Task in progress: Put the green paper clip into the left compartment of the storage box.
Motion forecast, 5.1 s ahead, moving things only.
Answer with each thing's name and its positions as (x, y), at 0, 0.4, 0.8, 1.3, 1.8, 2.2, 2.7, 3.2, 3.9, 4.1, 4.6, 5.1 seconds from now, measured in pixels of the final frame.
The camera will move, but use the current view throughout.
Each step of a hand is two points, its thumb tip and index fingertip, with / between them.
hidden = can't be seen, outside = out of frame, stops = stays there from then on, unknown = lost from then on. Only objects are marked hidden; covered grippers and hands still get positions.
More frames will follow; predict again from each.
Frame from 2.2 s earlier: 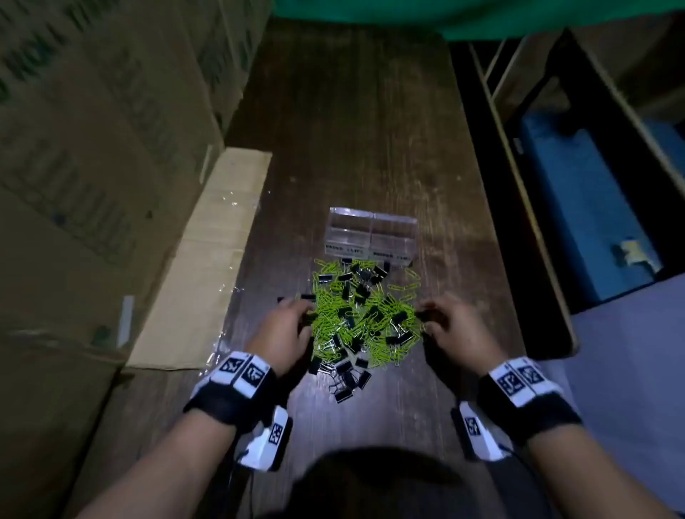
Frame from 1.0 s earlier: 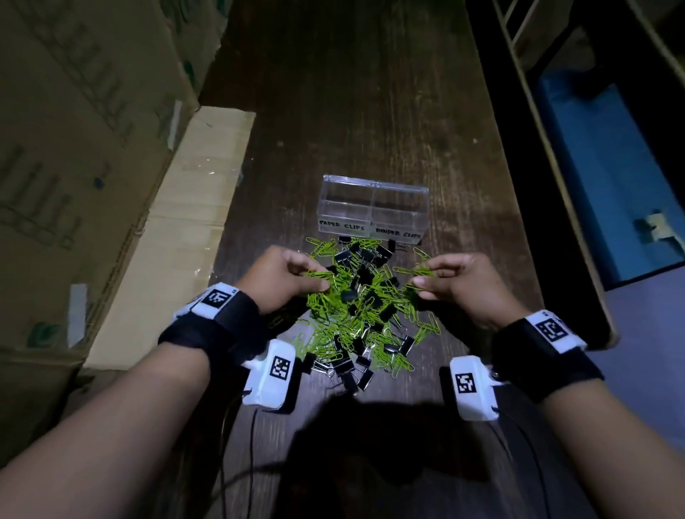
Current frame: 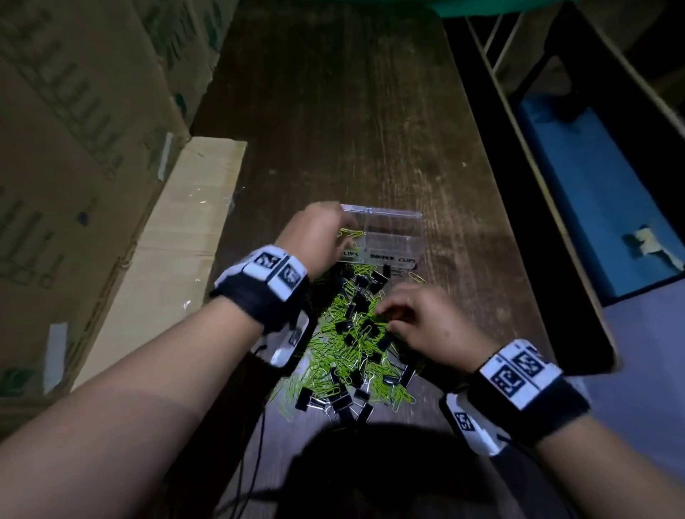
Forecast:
black binder clip: hidden hidden (428, 309) (453, 312) stops
black binder clip: hidden hidden (315, 304) (257, 299) stops
black binder clip: hidden hidden hidden (404, 358) (448, 323) (443, 327) (443, 327) (443, 327) hidden hidden hidden hidden
left hand: (355, 243)/(358, 231) (353, 345)/(367, 321) (317, 318)/(322, 298) (349, 358)/(367, 338) (325, 334)/(328, 320) (348, 386)/(346, 361) (363, 401)/(358, 390) (349, 398)/(352, 376) (368, 387)/(352, 361) (352, 375)/(344, 356) (360, 343)/(336, 321) (346, 342)/(344, 328)
right hand: (387, 328)/(374, 316) (381, 346)/(374, 332) (419, 321)/(424, 316) (400, 369)/(392, 350) (438, 329)/(442, 325) (392, 389)/(401, 369) (393, 385)/(406, 378) (413, 387)/(419, 376) (397, 381)/(410, 358) (391, 356)/(420, 330) (385, 341)/(415, 335) (394, 343)/(388, 328)

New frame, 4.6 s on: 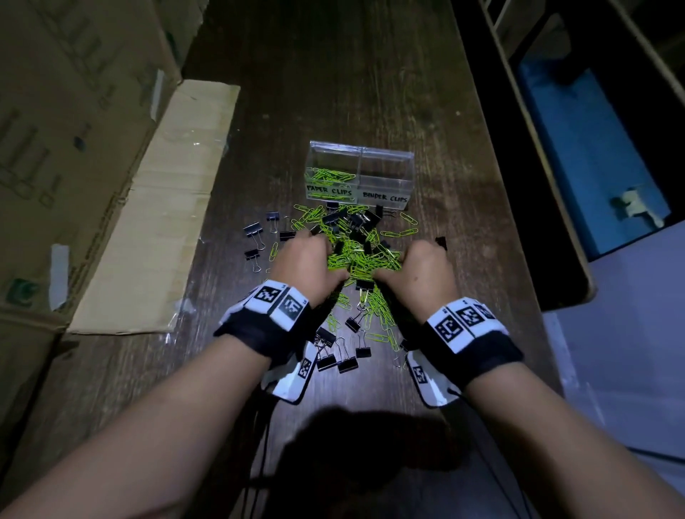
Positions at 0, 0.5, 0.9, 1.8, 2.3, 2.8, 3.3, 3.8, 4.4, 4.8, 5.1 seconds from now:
bunch of green paper clips: (336, 261) (336, 258) (318, 219) hidden hidden hidden hidden hidden hidden hidden hidden
bunch of green paper clips: (385, 262) (375, 263) (396, 232) hidden hidden hidden hidden hidden hidden hidden hidden
black binder clip: hidden hidden hidden (373, 271) (426, 245) (426, 256) stops
black binder clip: hidden hidden (406, 304) (406, 304) (406, 304) (411, 300) (428, 283) (434, 280) stops
black binder clip: hidden hidden (400, 342) (400, 342) (400, 342) (400, 342) (400, 342) (401, 340) (394, 359) hidden hidden
black binder clip: hidden hidden hidden hidden hidden hidden hidden hidden (256, 245) (242, 271) (242, 271)
left hand: (352, 272)/(329, 254) (339, 272)/(337, 260) (324, 229)/(324, 213) (371, 300)/(356, 286) (352, 278)/(352, 256) (331, 260)/(354, 244) (323, 250)/(309, 235) (331, 311)/(330, 296) (259, 257)/(257, 244) (319, 360)/(330, 341) (296, 340)/(299, 325)
right hand: (375, 272)/(404, 267) (384, 274)/(379, 261) (397, 250)/(398, 229) (368, 285)/(358, 273) (419, 257)/(420, 240) (397, 313)/(397, 296) (414, 303)/(420, 283) (401, 346)/(399, 343) (396, 362)/(390, 361) (346, 366)/(339, 347) (362, 357)/(355, 345)

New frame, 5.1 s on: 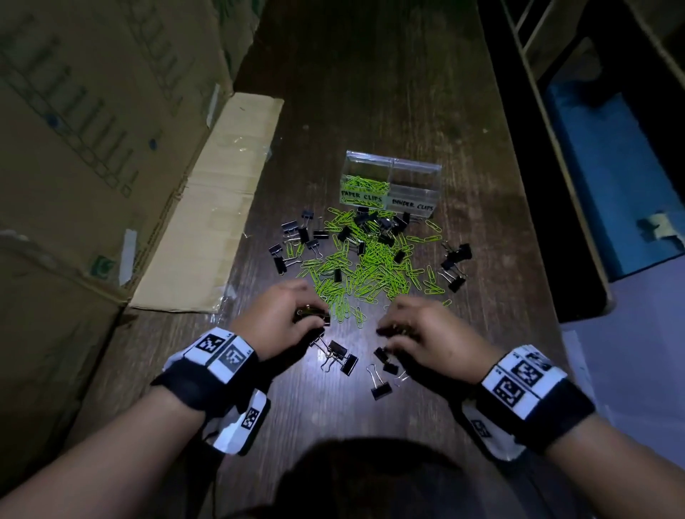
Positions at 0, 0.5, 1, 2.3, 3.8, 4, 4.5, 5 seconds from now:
bunch of green paper clips: hidden hidden (326, 293) (361, 173) hidden hidden hidden hidden
bunch of green paper clips: hidden hidden (399, 283) (404, 175) hidden hidden hidden hidden
bunch of green paper clips: hidden hidden hidden hidden (363, 274) (358, 240) (368, 160) hidden
bunch of green paper clips: hidden hidden hidden hidden (394, 278) (400, 237) (383, 170) hidden
left hand: (327, 326)/(329, 314) (316, 339)/(318, 332) (339, 319)/(317, 287) (359, 184)/(361, 174) (356, 279)/(357, 277) (357, 247)/(356, 243) (368, 161)/(366, 155) (345, 310)/(349, 300)
right hand: (386, 347)/(380, 336) (390, 344)/(380, 335) (391, 324)/(415, 284) (410, 189)/(408, 184) (400, 286)/(397, 285) (405, 240)/(402, 236) (385, 174)/(384, 163) (379, 347)/(372, 345)

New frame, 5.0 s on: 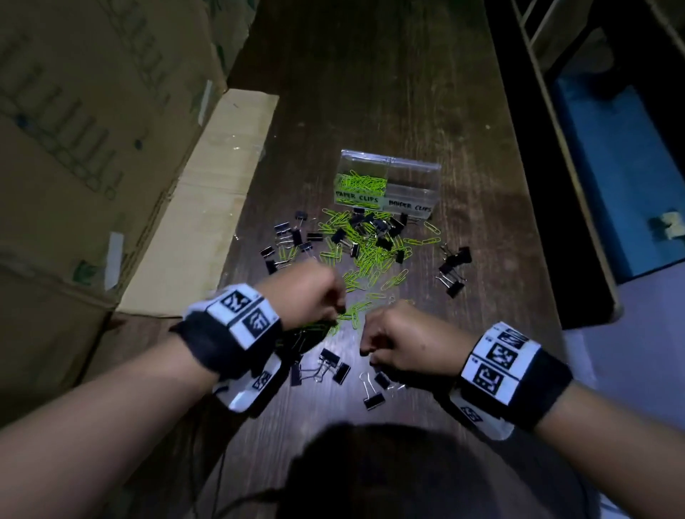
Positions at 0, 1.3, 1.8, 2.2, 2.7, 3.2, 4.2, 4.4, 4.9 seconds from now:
bunch of green paper clips: hidden hidden hidden hidden hidden (370, 277) (377, 236) (364, 165) hidden
bunch of green paper clips: hidden hidden hidden hidden hidden (337, 288) (339, 274) (343, 227) hidden
left hand: (336, 317)/(341, 307) (294, 323)/(290, 316) (325, 289)/(327, 279) (299, 300)/(302, 287) (333, 313)/(326, 290) (336, 343)/(321, 265) (336, 280)/(341, 272) (336, 236)/(342, 231) (362, 169)/(359, 160)
right hand: (372, 356)/(364, 354) (359, 311)/(358, 311) (410, 353)/(394, 308) (379, 325)/(378, 304) (360, 340)/(373, 306) (366, 340)/(379, 269) (378, 246)/(379, 238) (367, 175)/(368, 166) (386, 214)/(380, 208)

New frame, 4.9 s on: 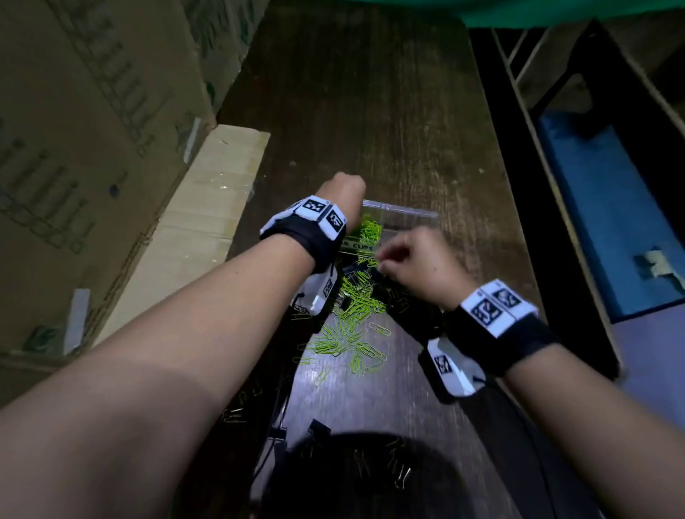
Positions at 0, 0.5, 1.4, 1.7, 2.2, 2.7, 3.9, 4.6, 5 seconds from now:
left hand: (356, 218)/(354, 207) (345, 310)/(355, 303) (326, 291)/(331, 289) (271, 265)/(275, 251) (285, 286)/(289, 284) (242, 334)/(245, 327) (242, 431)/(222, 423) (246, 407)/(234, 405) (338, 369)/(339, 318)
right hand: (382, 267)/(375, 261) (393, 326)/(391, 317) (412, 299)/(406, 287) (418, 288)/(415, 275) (415, 296)/(406, 286) (287, 322)/(270, 319) (265, 401)/(259, 400) (262, 395)/(261, 389) (379, 333)/(381, 316)

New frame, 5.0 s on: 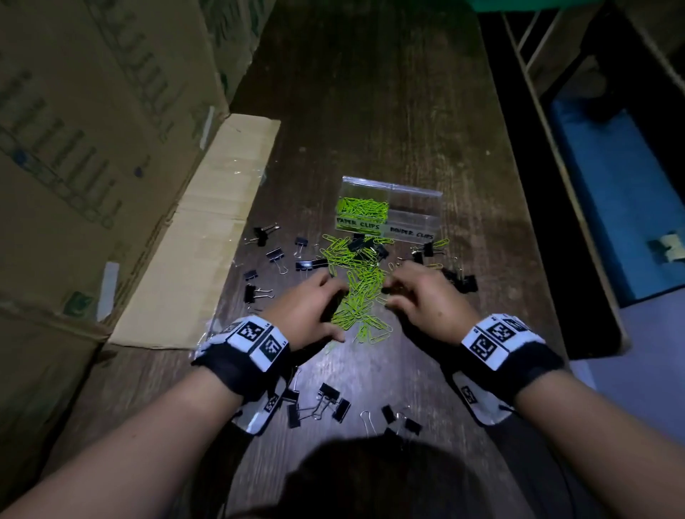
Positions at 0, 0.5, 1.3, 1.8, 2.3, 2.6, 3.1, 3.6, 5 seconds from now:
bunch of green paper clips: (350, 308) (356, 298) (356, 206) (373, 201) hidden hidden hidden hidden hidden
bunch of green paper clips: (370, 286) (371, 292) (381, 185) hidden hidden hidden hidden hidden hidden
black binder clip: hidden hidden hidden hidden (355, 249) (300, 243) stops
black binder clip: hidden hidden hidden hidden (393, 267) (417, 264) hidden hidden hidden
left hand: (346, 338)/(347, 292) (362, 333)/(361, 281) (360, 217)/(360, 215) (375, 207)/(374, 195) (349, 256)/(361, 245) (290, 247)/(295, 241) (358, 261)/(371, 252) (355, 264)/(357, 252) (287, 276)/(281, 275)
right hand: (385, 305)/(387, 289) (360, 311)/(368, 284) (380, 190)/(378, 181) (396, 251)/(378, 245) (400, 280)/(387, 271) (429, 278)/(418, 268) (371, 271)/(363, 262) (418, 273)/(418, 268) (363, 289)/(354, 275)

